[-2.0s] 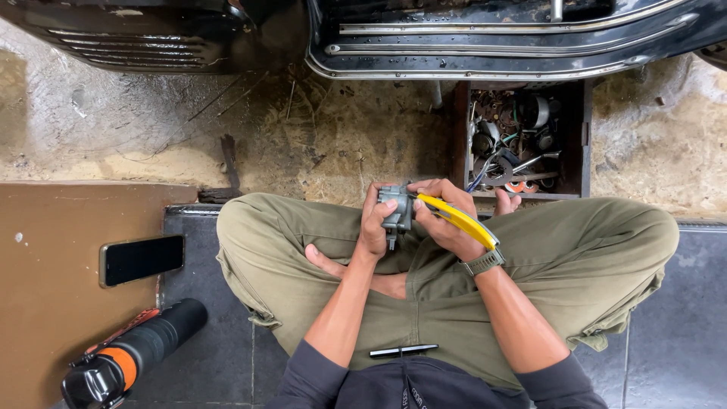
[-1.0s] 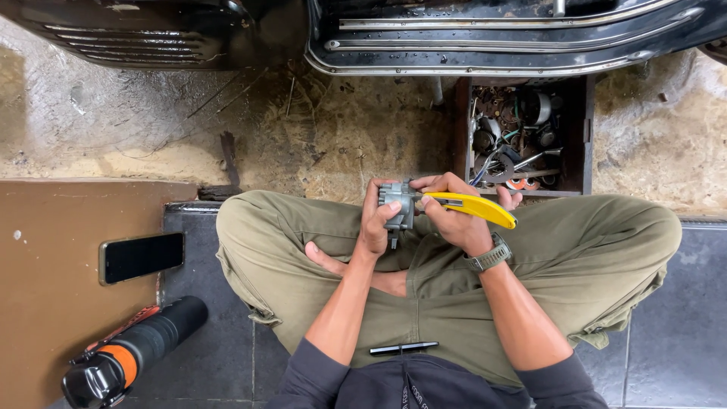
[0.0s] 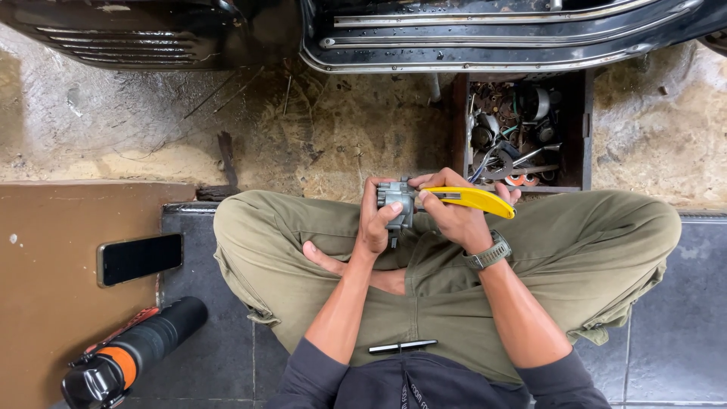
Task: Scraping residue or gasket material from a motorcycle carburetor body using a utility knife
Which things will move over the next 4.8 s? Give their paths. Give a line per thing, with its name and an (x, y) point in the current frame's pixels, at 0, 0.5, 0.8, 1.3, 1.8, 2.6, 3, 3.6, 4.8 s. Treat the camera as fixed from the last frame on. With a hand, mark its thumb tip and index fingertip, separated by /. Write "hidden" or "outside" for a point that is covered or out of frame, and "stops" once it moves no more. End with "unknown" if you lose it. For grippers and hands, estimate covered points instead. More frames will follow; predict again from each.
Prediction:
yellow utility knife: (468, 198) (468, 199) (465, 203) (461, 207) stops
left hand: (404, 205)/(400, 182) (397, 202)/(397, 182) (394, 199)/(397, 181) (391, 196)/(395, 180) stops

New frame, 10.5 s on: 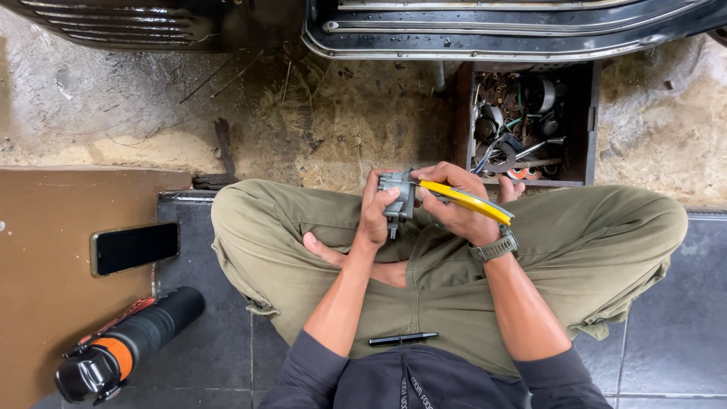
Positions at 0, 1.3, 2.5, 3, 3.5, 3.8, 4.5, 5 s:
yellow utility knife: (467, 200) (467, 202) (475, 199) (474, 199) (469, 199) (473, 198) (474, 186) (471, 186)

